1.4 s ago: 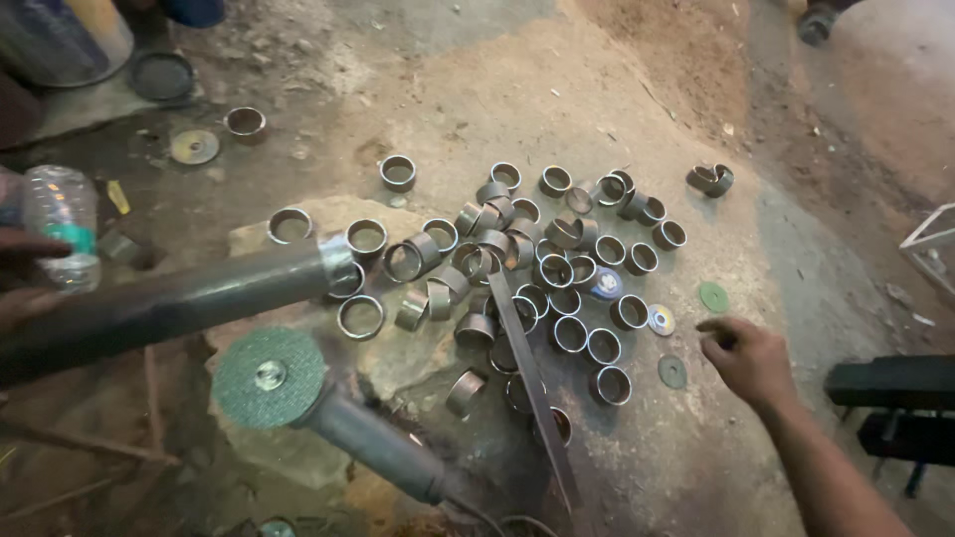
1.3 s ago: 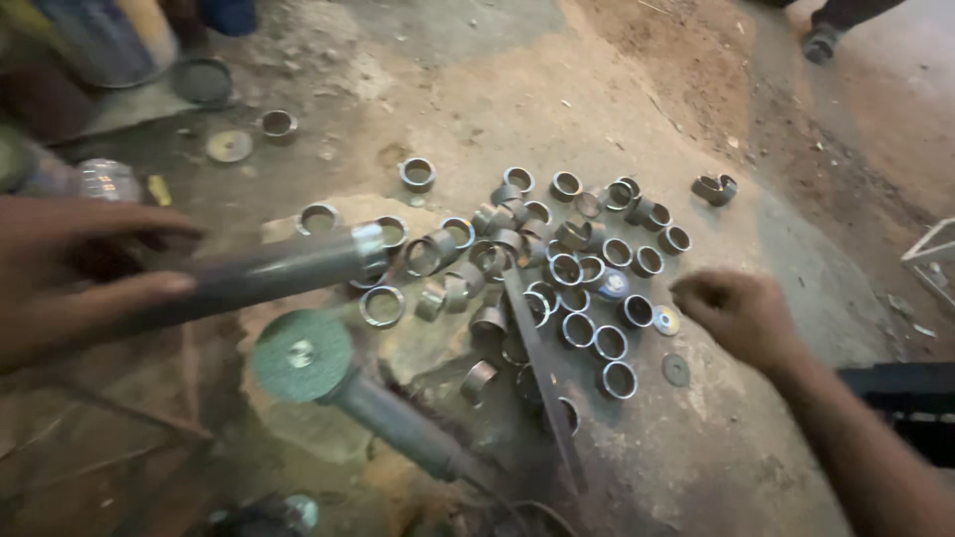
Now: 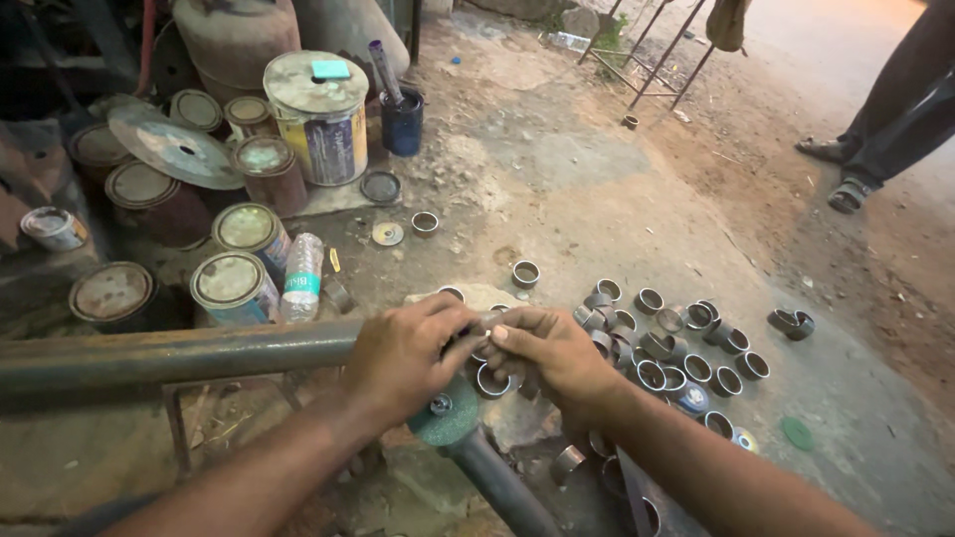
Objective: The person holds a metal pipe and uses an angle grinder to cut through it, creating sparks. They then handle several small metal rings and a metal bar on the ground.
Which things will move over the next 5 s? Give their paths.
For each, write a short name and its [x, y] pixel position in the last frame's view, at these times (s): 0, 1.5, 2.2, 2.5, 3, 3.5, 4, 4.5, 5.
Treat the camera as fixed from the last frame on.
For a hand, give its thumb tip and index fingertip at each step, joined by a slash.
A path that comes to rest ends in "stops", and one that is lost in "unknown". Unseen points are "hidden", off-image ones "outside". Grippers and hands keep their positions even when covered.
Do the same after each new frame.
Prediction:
long steel pipe: [239, 352] [292, 349] [285, 351] [290, 347] [287, 351] [280, 349] [278, 348] [282, 353] [284, 335]
shiny metal ring: [486, 331] [516, 332] stops
small white chalk piece: [488, 333] [494, 304] [495, 307] [493, 305] [497, 309] [492, 306] [494, 307] [496, 311] [494, 297]
left hand: [476, 343]/[475, 323] [371, 346]/[390, 312] [372, 341]/[388, 314] [373, 338]/[388, 311] [372, 342]/[390, 313] [366, 359]/[382, 325] [373, 366]/[382, 331] [376, 373]/[386, 336] [379, 346]/[392, 304]
right hand: [500, 331]/[484, 333] [506, 309]/[504, 307] stops

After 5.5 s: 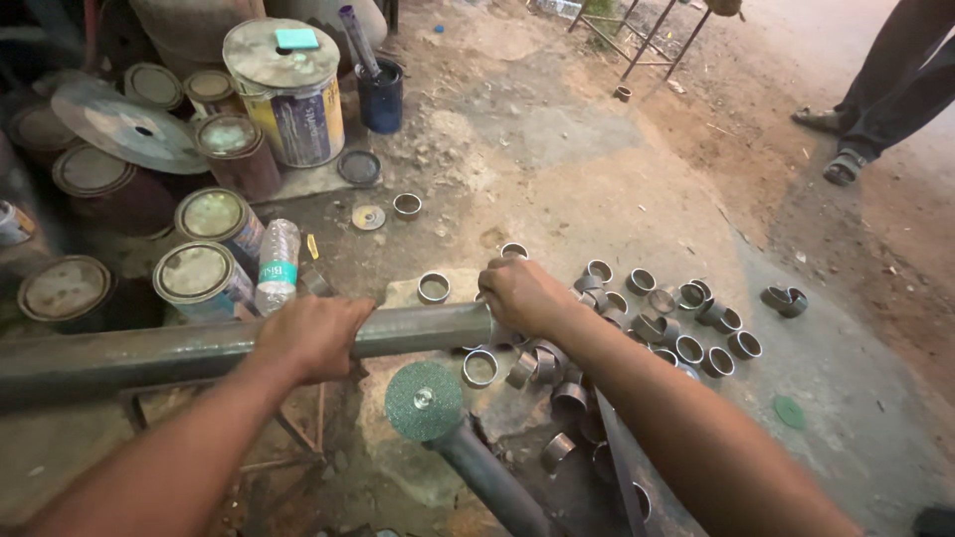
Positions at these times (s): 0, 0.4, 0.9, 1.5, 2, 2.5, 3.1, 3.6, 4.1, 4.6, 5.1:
long steel pipe: [242, 346] [243, 340] [246, 350] [246, 350] [222, 338] [252, 351] [239, 342] stops
left hand: [343, 348]/[365, 312] [354, 361]/[367, 317] [345, 337]/[357, 317] [353, 344]/[374, 307] [348, 365]/[361, 315] [352, 341]/[360, 319] [355, 365]/[364, 311] [344, 356]/[351, 322] [345, 350]/[354, 324] [345, 365]/[357, 334] [358, 367]/[379, 298]

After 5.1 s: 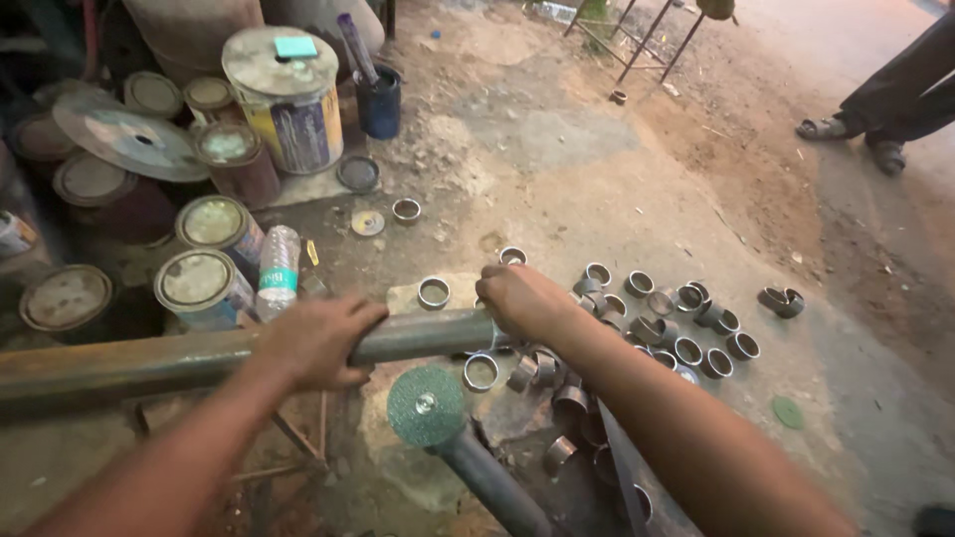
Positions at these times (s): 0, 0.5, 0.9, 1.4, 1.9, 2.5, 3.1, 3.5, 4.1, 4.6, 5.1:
long steel pipe: [242, 354] [238, 353] [227, 356] [229, 353] [215, 359] [294, 349] [318, 344] [305, 339] [310, 345] [288, 348] [271, 348]
shiny metal ring: hidden hidden [500, 326] [500, 326] [500, 326] [500, 326] [508, 326] [565, 317] hidden hidden hidden
left hand: [359, 375]/[380, 306] [344, 380]/[353, 337] [356, 374]/[364, 325] [360, 375]/[370, 309] [364, 374]/[369, 312] [358, 372]/[361, 317] [357, 372]/[357, 310] [353, 369]/[358, 306] [356, 373]/[358, 311] [352, 375]/[363, 305] [341, 369]/[348, 292]
right hand: [489, 303]/[488, 303] [492, 340]/[486, 334] [571, 407]/[575, 399] [520, 483]/[530, 484] [461, 442]/[463, 442] [514, 354]/[495, 277] [500, 355]/[487, 305] [558, 346]/[549, 311] [648, 416]/[622, 375] [641, 398]/[625, 360] [581, 412]/[561, 365]

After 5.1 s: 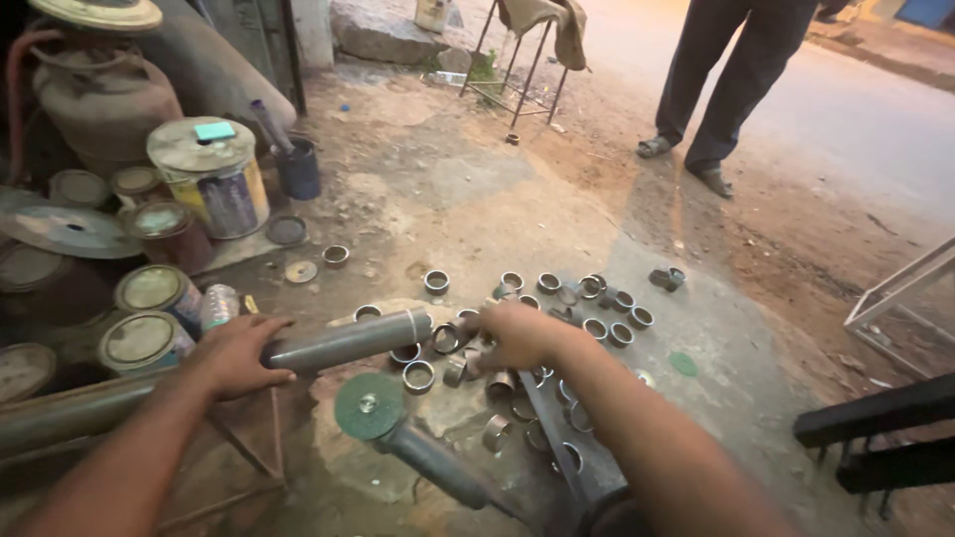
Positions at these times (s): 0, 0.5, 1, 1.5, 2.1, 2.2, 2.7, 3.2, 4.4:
long steel pipe: [224, 371] [270, 361] [232, 369] [214, 380] [210, 376] stops
left hand: [289, 380]/[288, 316] [279, 384]/[283, 320] [276, 383]/[284, 308] [282, 381]/[278, 315] [280, 385]/[280, 308] [278, 384]/[281, 304] [280, 379]/[290, 343] stops
right hand: [480, 363]/[463, 334] [486, 305]/[452, 287] [498, 353]/[490, 316] [495, 354]/[489, 324] [498, 347]/[488, 308] [498, 347]/[488, 309] [500, 346]/[490, 312] [499, 347]/[486, 308] [499, 350]/[489, 318]

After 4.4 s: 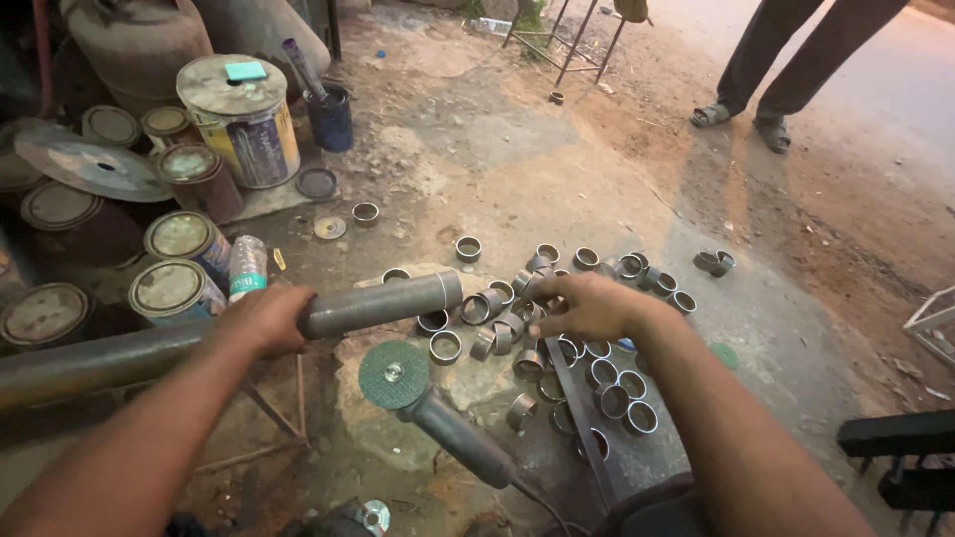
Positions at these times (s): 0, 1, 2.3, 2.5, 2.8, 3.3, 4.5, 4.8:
long steel pipe: [231, 334] [198, 342] [237, 321] [238, 321] [234, 327] [241, 326] [225, 343] [216, 345]
angle grinder with green disc: [434, 416] [433, 416] [423, 404] [428, 405] [432, 405] [429, 405] [489, 370] [542, 290]
left hand: [299, 346]/[309, 303] [298, 327]/[308, 299] [323, 350]/[341, 285] [326, 331]/[339, 282] [320, 348]/[328, 310] [318, 332]/[323, 306] [348, 352]/[366, 287] [574, 420]/[516, 340]
right hand: [534, 336]/[525, 299] [426, 425]/[456, 392] [414, 439]/[440, 406] [416, 441]/[441, 413] [417, 440]/[442, 407] [421, 443]/[443, 400] [484, 401]/[502, 350] [503, 299]/[528, 277]

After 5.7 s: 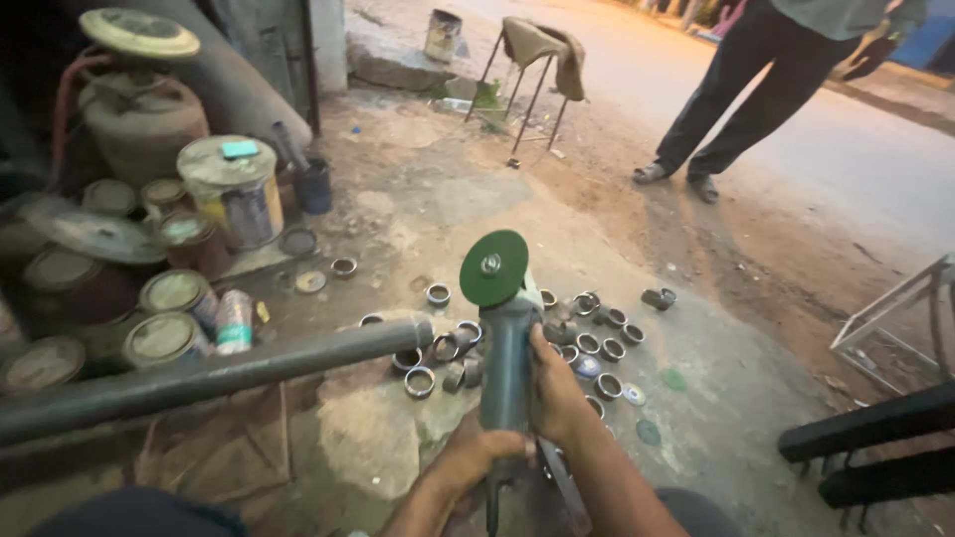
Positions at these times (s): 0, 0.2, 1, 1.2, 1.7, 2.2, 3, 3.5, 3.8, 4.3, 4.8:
long steel pipe: [224, 374] [224, 374] [224, 374] [224, 374] [224, 374] [224, 374] [224, 374] [195, 374] [202, 370] [208, 367] [213, 365]
angle grinder with green disc: [506, 351] [514, 349] [487, 342] [487, 344] [491, 354] [486, 354] [486, 366] [488, 378] [482, 377] stops
left hand: [526, 443]/[528, 416] [528, 443]/[531, 413] [501, 424]/[510, 403] [501, 427]/[512, 403] [508, 434]/[511, 420] [499, 436]/[506, 420] [507, 450]/[511, 428] [324, 389]/[328, 357] [286, 375]/[293, 335] [285, 367]/[297, 337] [292, 369]/[296, 349]
right hand: [538, 327]/[495, 343] [549, 323]/[498, 336] [514, 315]/[475, 335] [513, 319]/[475, 338] [523, 320]/[482, 348] [518, 327]/[478, 343] [473, 365]/[475, 367] [469, 382]/[479, 367] stops

